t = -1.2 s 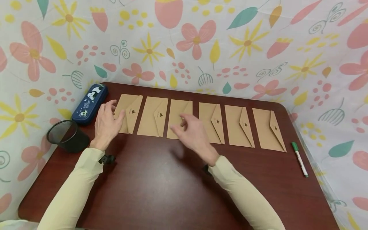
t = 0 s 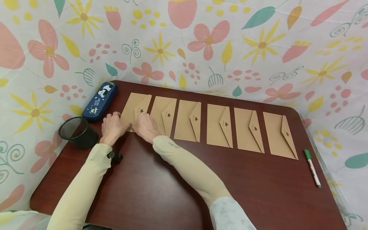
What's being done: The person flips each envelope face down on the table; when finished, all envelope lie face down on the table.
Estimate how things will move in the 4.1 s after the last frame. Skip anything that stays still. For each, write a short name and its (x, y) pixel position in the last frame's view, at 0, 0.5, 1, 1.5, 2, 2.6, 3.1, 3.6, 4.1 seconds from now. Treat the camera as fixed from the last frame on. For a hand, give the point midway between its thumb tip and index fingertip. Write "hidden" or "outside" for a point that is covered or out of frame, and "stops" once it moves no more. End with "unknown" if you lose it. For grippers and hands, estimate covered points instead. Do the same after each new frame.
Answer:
left hand: (131, 119) (131, 120) (129, 116) (129, 114) (129, 112) (134, 118) (139, 111) (135, 111) (125, 110)
right hand: (142, 126) (146, 126) (150, 124) (149, 120) (149, 117) (147, 117) (140, 111) (136, 118) (137, 121)

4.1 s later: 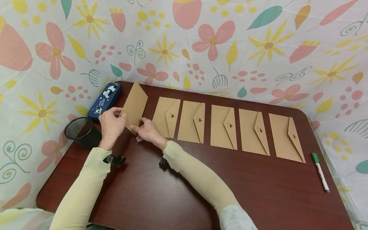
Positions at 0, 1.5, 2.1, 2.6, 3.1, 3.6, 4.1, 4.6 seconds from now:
brown paper envelope: (134, 107) (139, 114) stops
left hand: (129, 110) (132, 123) (140, 118) (154, 123) (155, 124) (158, 122) stops
right hand: (141, 122) (147, 130) (159, 121) (174, 132) (178, 132) (180, 129) (181, 125) (179, 124)

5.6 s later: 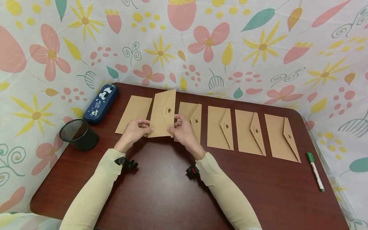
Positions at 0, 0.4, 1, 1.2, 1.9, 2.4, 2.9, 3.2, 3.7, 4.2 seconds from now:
left hand: (158, 126) (161, 124) (165, 119) (166, 119) (160, 120) (155, 120) (151, 118) (152, 120) (154, 124) (155, 130)
right hand: (176, 122) (173, 120) (166, 121) (163, 123) (158, 125) (160, 127) (168, 125) (171, 125) (174, 125) (173, 133)

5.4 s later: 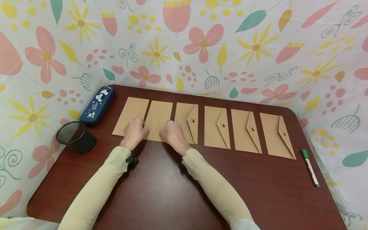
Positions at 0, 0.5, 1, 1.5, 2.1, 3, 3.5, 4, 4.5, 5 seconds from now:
left hand: (151, 130) (162, 126) (168, 129) (172, 129) (177, 130) (181, 128) (181, 128) (182, 128) (182, 128) (188, 128)
right hand: (171, 133) (181, 130) (197, 136) (201, 136) (206, 136) (207, 127) (205, 127) (199, 130) (199, 127) (198, 125)

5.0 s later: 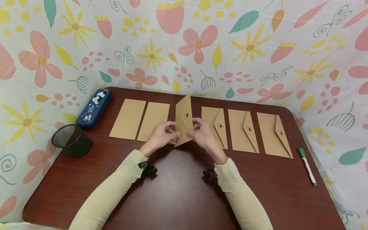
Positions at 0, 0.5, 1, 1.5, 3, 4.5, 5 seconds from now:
left hand: (185, 129) (189, 127) (187, 125) (184, 128) (179, 129) (180, 133) (193, 135)
right hand: (195, 125) (189, 126) (182, 129) (180, 131) (198, 130) (198, 133) (216, 135)

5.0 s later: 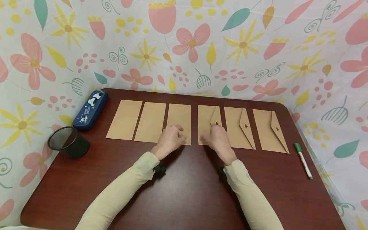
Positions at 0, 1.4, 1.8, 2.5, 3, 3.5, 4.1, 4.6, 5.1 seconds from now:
left hand: (190, 133) (200, 137) (204, 135) (206, 131) (206, 131) (206, 132) (209, 133) (217, 129) (211, 129)
right hand: (212, 132) (230, 138) (233, 137) (230, 132) (227, 129) (226, 129) (225, 126) (218, 126) (211, 130)

